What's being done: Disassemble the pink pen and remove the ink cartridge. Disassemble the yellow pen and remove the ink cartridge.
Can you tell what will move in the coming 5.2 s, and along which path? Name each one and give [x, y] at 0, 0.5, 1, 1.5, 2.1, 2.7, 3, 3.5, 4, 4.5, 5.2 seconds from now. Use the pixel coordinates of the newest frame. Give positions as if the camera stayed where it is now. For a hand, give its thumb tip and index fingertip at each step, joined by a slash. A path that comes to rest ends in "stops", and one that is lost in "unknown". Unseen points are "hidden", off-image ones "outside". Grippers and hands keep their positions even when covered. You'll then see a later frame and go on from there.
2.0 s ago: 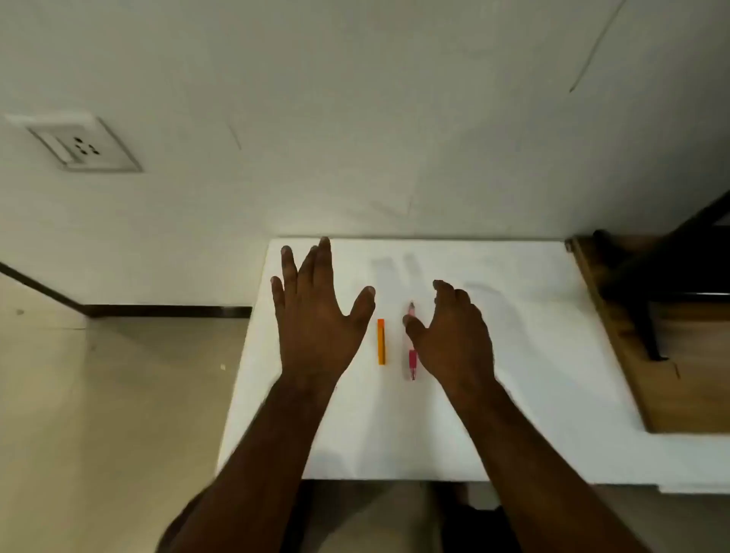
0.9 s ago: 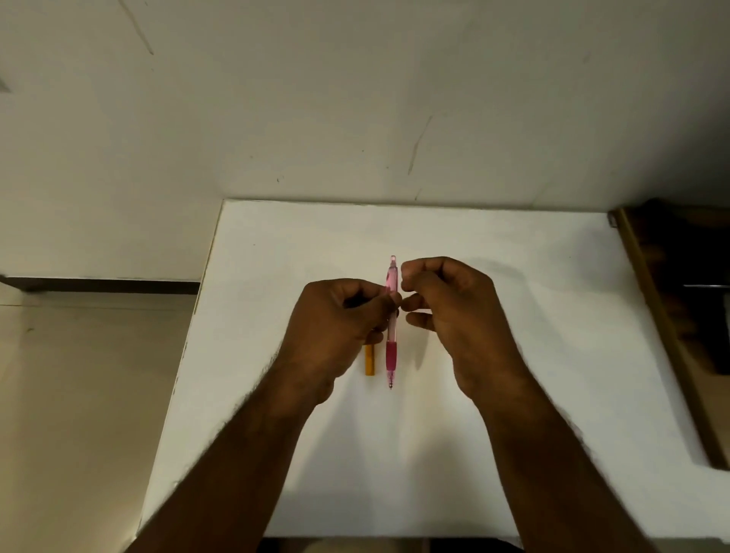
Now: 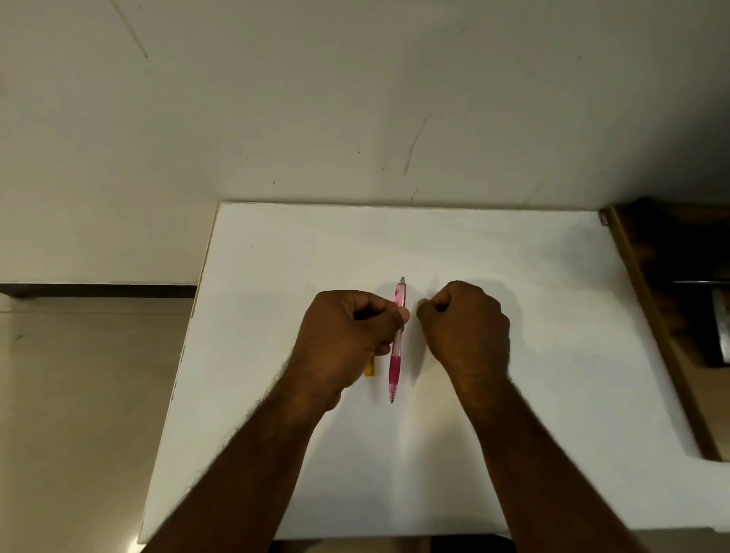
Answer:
pink mechanical pencil: [397, 340] [403, 345] [410, 352] [406, 353] [402, 346] [413, 343] stops
yellow lead case: [370, 366] [370, 366] [370, 366] [370, 366] [370, 366] [370, 366] [368, 331] [378, 319] [348, 308] [356, 305] [353, 280]
orange lead case cap: [371, 319] [371, 319] [371, 319] [371, 319] [371, 319] [371, 319] [374, 320] [388, 311] [377, 336] stops
clear pink pencil cap: [424, 282] [431, 307] stops
small grey eraser plug: [403, 279] [411, 285] [417, 291] [443, 295] [445, 304] stops
left hand: [404, 308]/[404, 315] [411, 312]/[411, 321] [417, 316]/[418, 326] [415, 322]/[416, 330] [406, 312]/[405, 323] [387, 318]/[355, 324] [377, 329]/[356, 332] [382, 325]/[380, 314] [370, 310]/[366, 296] [369, 311]/[372, 295] [372, 287]/[371, 260]
right hand: [426, 296]/[434, 310] [423, 270]/[423, 288] [416, 274]/[414, 290] [443, 286]/[450, 306] [407, 354]/[413, 349] [402, 348]/[421, 347] [405, 299]/[421, 309] [395, 301]/[397, 300] [373, 323]/[380, 317] [393, 288]/[390, 289] [390, 290]/[381, 281]

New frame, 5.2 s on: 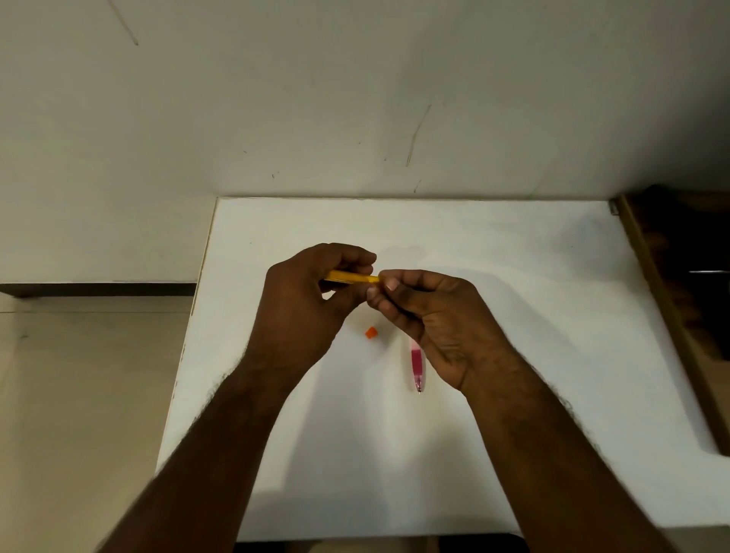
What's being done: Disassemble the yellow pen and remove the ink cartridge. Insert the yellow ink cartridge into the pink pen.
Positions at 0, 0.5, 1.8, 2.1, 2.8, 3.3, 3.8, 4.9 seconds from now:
pink mechanical pencil: [416, 351] [416, 351] [416, 351] [416, 351] [416, 351] [416, 351] [416, 351] [382, 270]
yellow lead case: [348, 277] [347, 276] [356, 299] [357, 310] [369, 306] stops
thin pencil lead: hidden hidden [419, 256] [416, 257] [392, 270] [393, 270] [456, 250] [444, 238]
left hand: [370, 283]/[368, 256] [368, 282]/[362, 254] [362, 304]/[365, 277] [354, 318]/[361, 292] [372, 268]/[376, 274] [378, 266]/[385, 271] [435, 320]/[396, 330] [379, 278]/[375, 269]
right hand: [388, 286]/[379, 277] [401, 267]/[391, 260] [448, 246]/[450, 229] [442, 251]/[449, 235] [414, 253]/[431, 222] [405, 261]/[399, 267] [477, 245]/[471, 245] [463, 229]/[456, 237]

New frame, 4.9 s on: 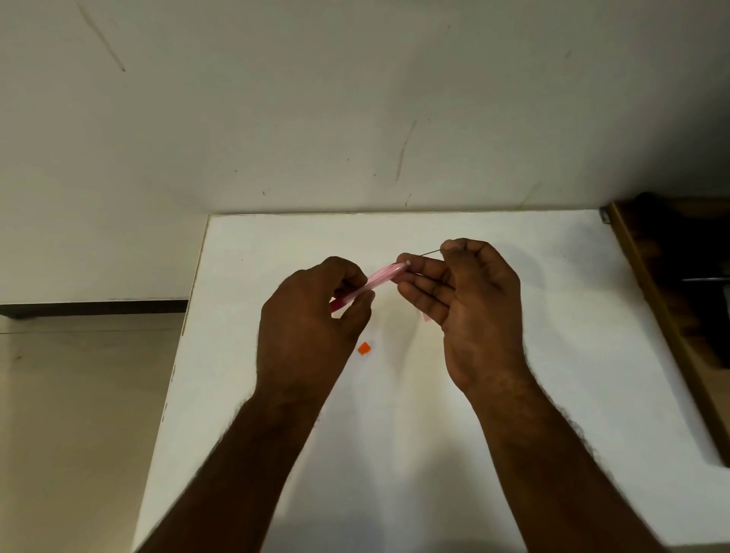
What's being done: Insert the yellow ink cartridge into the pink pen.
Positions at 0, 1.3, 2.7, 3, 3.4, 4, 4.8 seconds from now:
left hand: [366, 294]/[361, 285] [358, 283]/[353, 270] [359, 289]/[357, 279] stops
right hand: [448, 243]/[442, 251] [451, 258]/[432, 251] [428, 307]/[439, 314] [432, 272]/[432, 263] [425, 273]/[427, 258] [423, 277]/[426, 261] [424, 314]/[416, 302]

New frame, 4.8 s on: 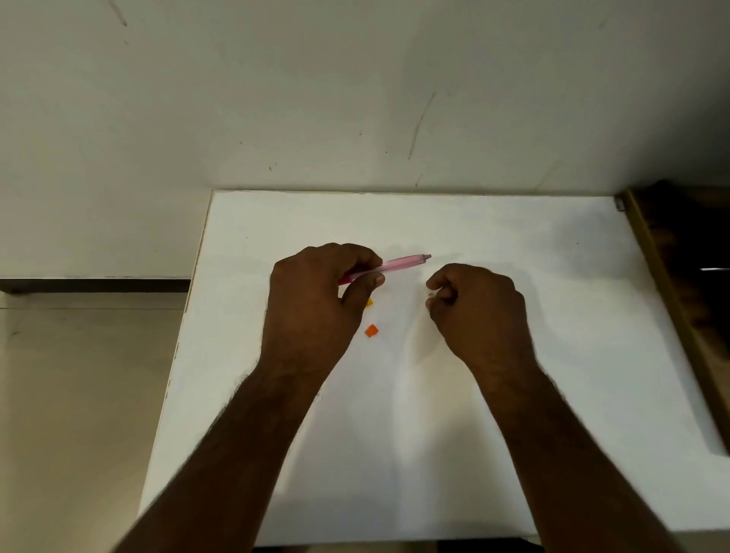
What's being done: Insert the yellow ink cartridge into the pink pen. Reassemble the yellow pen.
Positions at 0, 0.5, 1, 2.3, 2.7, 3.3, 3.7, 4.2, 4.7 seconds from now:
pink mechanical pencil: [375, 270] [372, 268] [369, 268] [396, 266] [410, 284] [423, 315] [426, 326] stops
yellow lead case: [370, 302] [370, 302] [370, 302] [370, 302] [370, 302] [370, 302] [370, 302] [352, 309] [371, 292]
orange lead case cap: [372, 331] [372, 331] [372, 331] [372, 331] [372, 331] [372, 331] [380, 315] [392, 294] [404, 272]
clear pink pencil cap: [433, 295] [431, 252] [427, 254] [422, 220] [409, 222] [416, 265] stops
left hand: [376, 270]/[376, 260] [373, 269]/[373, 261] [371, 268]/[371, 261] [393, 268]/[394, 270] [399, 279]/[404, 288] [356, 286]/[348, 279] [346, 282]/[340, 277] [362, 308]/[346, 299] [383, 293]/[374, 289]
right hand: [436, 298]/[429, 285] [442, 253]/[441, 242] [438, 260]/[435, 247] [410, 264]/[406, 247] [407, 261]/[407, 264] [406, 291]/[428, 285] [367, 313]/[377, 312] [402, 278]/[410, 276] [407, 271]/[410, 263]

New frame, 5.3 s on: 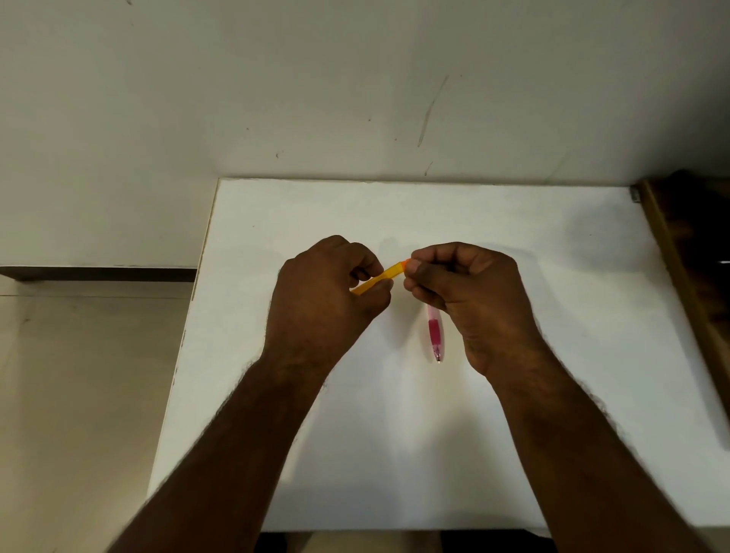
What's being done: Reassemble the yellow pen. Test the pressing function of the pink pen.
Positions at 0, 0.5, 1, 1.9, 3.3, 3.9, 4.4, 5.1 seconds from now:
pink mechanical pencil: [433, 314] [433, 314] [433, 314] [437, 290] [478, 255] [486, 262] [479, 260] [478, 261]
yellow lead case: [374, 280] [379, 287] [370, 293] [371, 315] stops
orange lead case cap: [406, 265] [403, 271] [372, 278] hidden hidden hidden hidden [368, 282]
clear pink pencil cap: [424, 254] [424, 254] [424, 254] hidden [536, 220] [552, 236] [542, 233] [538, 232]
left hand: [390, 281]/[381, 275] [393, 287]/[382, 285] [377, 291]/[362, 302] [374, 269]/[345, 301] [367, 240]/[361, 277] [371, 243]/[366, 273] [374, 246]/[368, 277] [360, 229]/[363, 217]
right hand: [412, 265]/[414, 258] [415, 275]/[408, 263] [354, 340]/[364, 261] [409, 289]/[436, 254] [530, 216]/[487, 218] [521, 234]/[506, 253] [542, 225]/[506, 252] [538, 222]/[508, 250]

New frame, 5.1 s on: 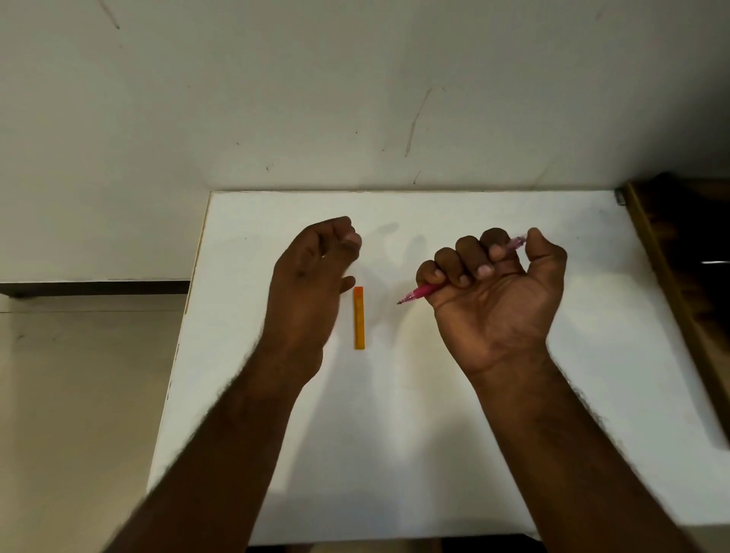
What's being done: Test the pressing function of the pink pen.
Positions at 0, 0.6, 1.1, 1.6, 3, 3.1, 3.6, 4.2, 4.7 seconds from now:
pink mechanical pencil: [463, 270] [465, 267] [463, 271] [464, 273] [473, 265] [472, 267] [469, 266] [458, 256] [452, 256]
clear pink pencil cap: [522, 239] [527, 231] [523, 232] [523, 237] [534, 231] [531, 237] [530, 232] [494, 215] [495, 212]
left hand: [349, 241]/[351, 228] [339, 248]/[338, 216] [363, 260]/[327, 219] [366, 273]/[320, 216] [371, 268]/[322, 215] stops
right hand: [522, 230]/[493, 259] [521, 225]/[489, 256] [518, 224]/[489, 259] [516, 229]/[493, 264] [528, 227]/[498, 256] [526, 229]/[498, 257] [527, 224]/[494, 252] [494, 207]/[454, 252] [494, 207]/[451, 254]

